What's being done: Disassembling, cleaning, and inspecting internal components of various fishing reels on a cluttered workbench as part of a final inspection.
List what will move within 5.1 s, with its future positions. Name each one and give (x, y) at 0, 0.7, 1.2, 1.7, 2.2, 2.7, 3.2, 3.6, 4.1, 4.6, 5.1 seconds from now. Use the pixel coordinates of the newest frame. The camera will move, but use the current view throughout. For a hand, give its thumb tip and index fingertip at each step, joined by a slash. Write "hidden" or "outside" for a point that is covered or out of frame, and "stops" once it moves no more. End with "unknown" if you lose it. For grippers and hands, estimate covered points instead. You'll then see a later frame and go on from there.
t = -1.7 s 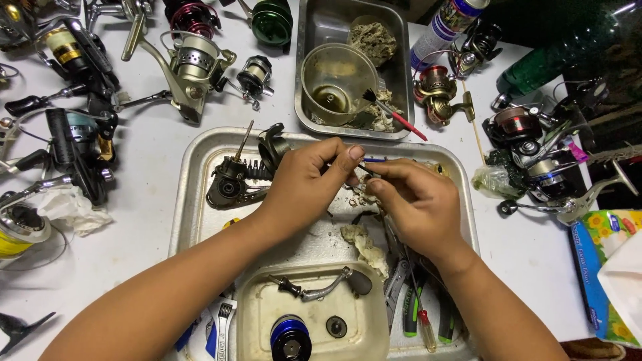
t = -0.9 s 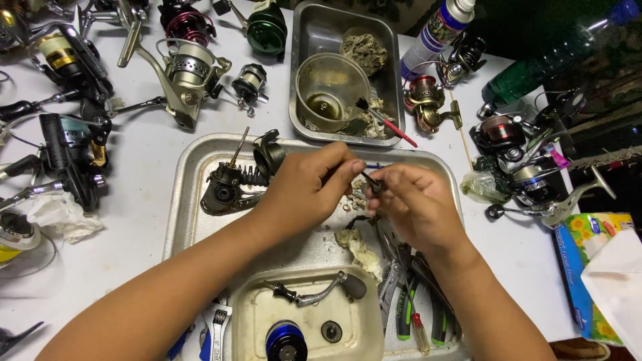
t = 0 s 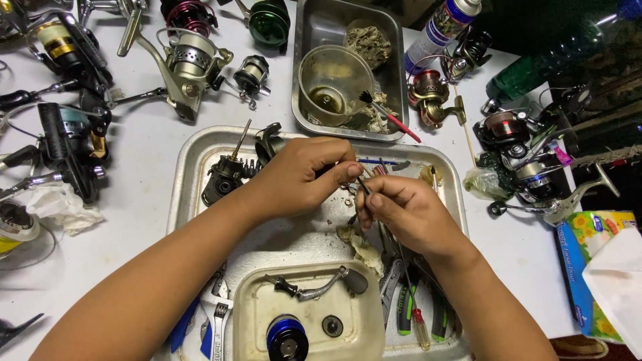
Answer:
curved black bail wire: (361, 183) (357, 186) (355, 190) (356, 180) (358, 179) (364, 169) (369, 171) (369, 173) (370, 173) (371, 180) (367, 177)
left hand: (360, 160)/(345, 180) (359, 166)/(345, 180) (363, 170)/(344, 183) (360, 163)/(343, 176) (359, 163)/(344, 175) (359, 161)/(344, 175) (365, 162)/(354, 177) (367, 167)/(356, 180) (367, 176)/(354, 187) (373, 192)/(361, 193) (367, 191)/(352, 190)
right hand: (372, 196)/(358, 201) (360, 205)/(364, 198) (357, 211)/(357, 203) (361, 204)/(364, 190) (360, 200)/(368, 187) (365, 179)/(371, 170) (377, 173)/(377, 179) (377, 173)/(380, 174) (379, 170)/(380, 168) (379, 170)/(379, 169) (375, 178)/(372, 184)

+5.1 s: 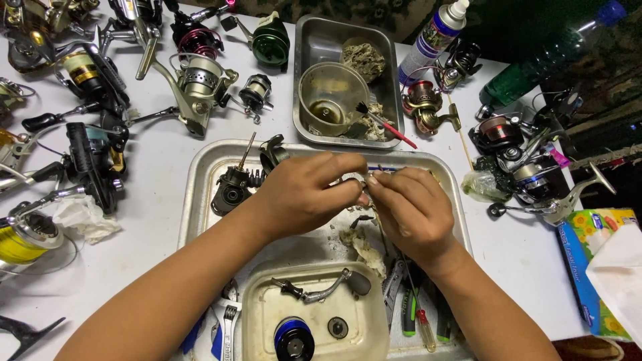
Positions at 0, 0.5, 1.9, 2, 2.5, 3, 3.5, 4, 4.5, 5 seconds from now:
curved black bail wire: (363, 180) hidden (361, 180) (360, 177) (359, 158) (362, 163) stops
left hand: (365, 194)/(351, 193) (358, 194)/(344, 194) (355, 160)/(347, 180) (352, 156)/(345, 178) (336, 150)/(345, 165) (342, 158)/(353, 170) (349, 164)/(359, 181) stops
right hand: (371, 180)/(368, 186) (361, 185)/(355, 182) (355, 198)/(357, 195) (370, 190)/(369, 186) (394, 163)/(396, 158) (373, 178)/(378, 174) (373, 174)/(371, 160) (380, 175)/(370, 157) (381, 169)/(370, 162) (379, 165)/(372, 163)

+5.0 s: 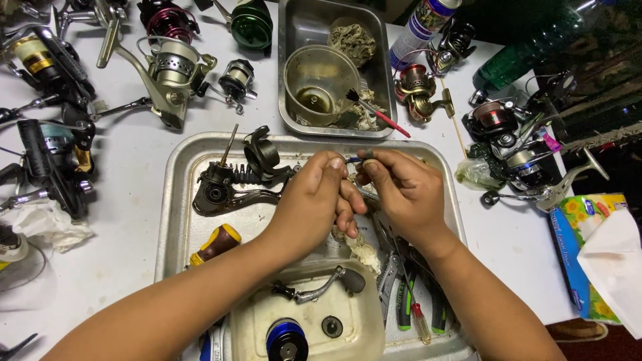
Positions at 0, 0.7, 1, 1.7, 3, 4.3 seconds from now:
curved black bail wire: (353, 159) (356, 160) (355, 157) (350, 156) (351, 152) (343, 141)
left hand: (337, 161)/(352, 175) (338, 160)/(350, 171) (337, 158)/(350, 171) (333, 156)/(346, 168) (328, 150)/(341, 162) (333, 133)/(336, 150)
right hand: (370, 158)/(363, 155) (370, 162)/(362, 159) (372, 158)/(364, 159) (370, 158)/(361, 154) (380, 150)/(369, 139) (381, 180)/(391, 192)

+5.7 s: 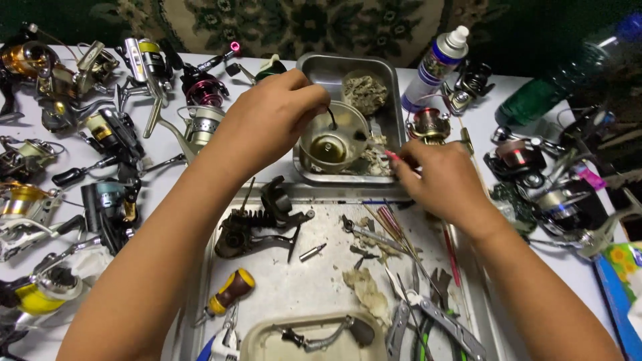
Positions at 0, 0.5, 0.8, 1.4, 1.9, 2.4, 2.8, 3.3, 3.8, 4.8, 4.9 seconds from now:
curved black bail wire: (330, 113) (319, 105) (321, 109) (329, 110) (327, 110) (341, 118) (349, 173) (333, 187) (354, 213) (366, 199) (371, 201)
red-handled cleaning brush: (387, 152) (341, 142) (362, 124) (360, 123) (364, 117) (357, 137) (355, 146) stops
stained cream wiping rag: (366, 293) (366, 293) (366, 293) (366, 293) (366, 293) (366, 293) (366, 293) (355, 291) (386, 227) (377, 231) (382, 234)
left hand: (317, 112)/(320, 106) (310, 99)/(305, 95) (308, 99)/(308, 108) (320, 100)/(321, 105) (319, 103)/(320, 104) (332, 113)/(338, 110) (342, 173)/(346, 165) (332, 189)/(335, 183) (341, 213)/(352, 208) (352, 195)/(358, 197) (357, 197)/(364, 198)
right hand: (394, 162)/(398, 161) (350, 139)/(353, 142) (377, 126)/(375, 117) (369, 127)/(370, 118) (371, 122)/(373, 112) (366, 128)/(363, 106) (361, 301)/(386, 294) (364, 317)/(348, 286) (401, 223)/(394, 212) (386, 225)/(373, 192) (381, 227)/(368, 199)

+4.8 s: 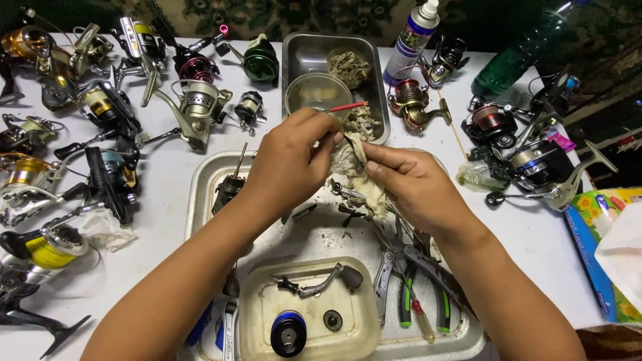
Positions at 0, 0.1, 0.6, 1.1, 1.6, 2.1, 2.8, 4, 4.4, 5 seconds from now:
curved black bail wire: (347, 141) (351, 142) (359, 146) (359, 140) (342, 161) (339, 193) (335, 230) (332, 200) stops
stained cream wiping rag: (359, 172) (363, 174) (378, 189) (384, 186) (360, 200) (365, 204) (373, 169) (342, 165) (354, 169) (384, 154)
left hand: (335, 137)/(340, 138) (339, 139)/(345, 139) (349, 141)/(352, 143) (349, 135)/(349, 139) (329, 160)/(330, 164) (321, 197)/(319, 196) (325, 234)/(323, 235) (335, 217)/(327, 177) (340, 225)/(331, 182) (337, 225)/(332, 202)
right hand: (366, 165)/(354, 137) (362, 167)/(349, 144) (368, 170)/(361, 175) (373, 161)/(374, 183) (355, 188)/(349, 181) (366, 191)/(357, 185) (388, 174)/(379, 154) (359, 176)/(350, 162) (364, 178)/(358, 165) (391, 159)/(398, 146)

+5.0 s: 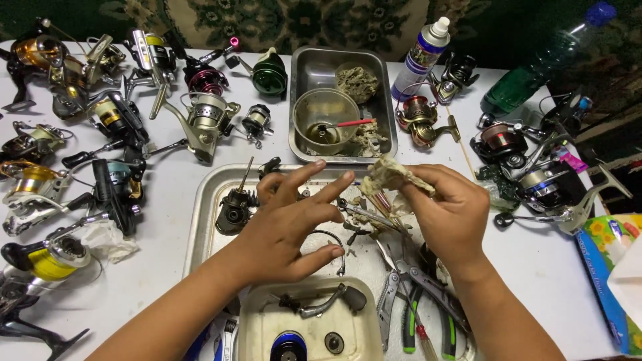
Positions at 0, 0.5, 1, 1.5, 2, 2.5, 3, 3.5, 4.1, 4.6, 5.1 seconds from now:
stained cream wiping rag: (391, 178) (378, 208) (377, 214) (357, 224) (358, 219) (343, 231) (341, 233) (342, 233) (347, 234) (346, 228) (352, 225)
left hand: (341, 250)/(336, 225) (343, 254)/(344, 238) (347, 258)/(337, 237) (314, 215)/(301, 179) (318, 220)/(307, 184) (325, 216)/(312, 189) (328, 223)/(320, 190) (331, 226)/(323, 191) (335, 226)/(324, 187) (333, 221)/(320, 182) (333, 217)/(322, 177)
right hand: (398, 182)/(405, 169) (379, 207)/(372, 188) (371, 210)/(369, 199) (359, 230)/(354, 217) (365, 223)/(357, 212) (345, 231)/(339, 218) (347, 230)/(341, 223) (350, 231)/(343, 221) (359, 233)/(347, 219) (348, 227)/(344, 216) (363, 227)/(355, 214)

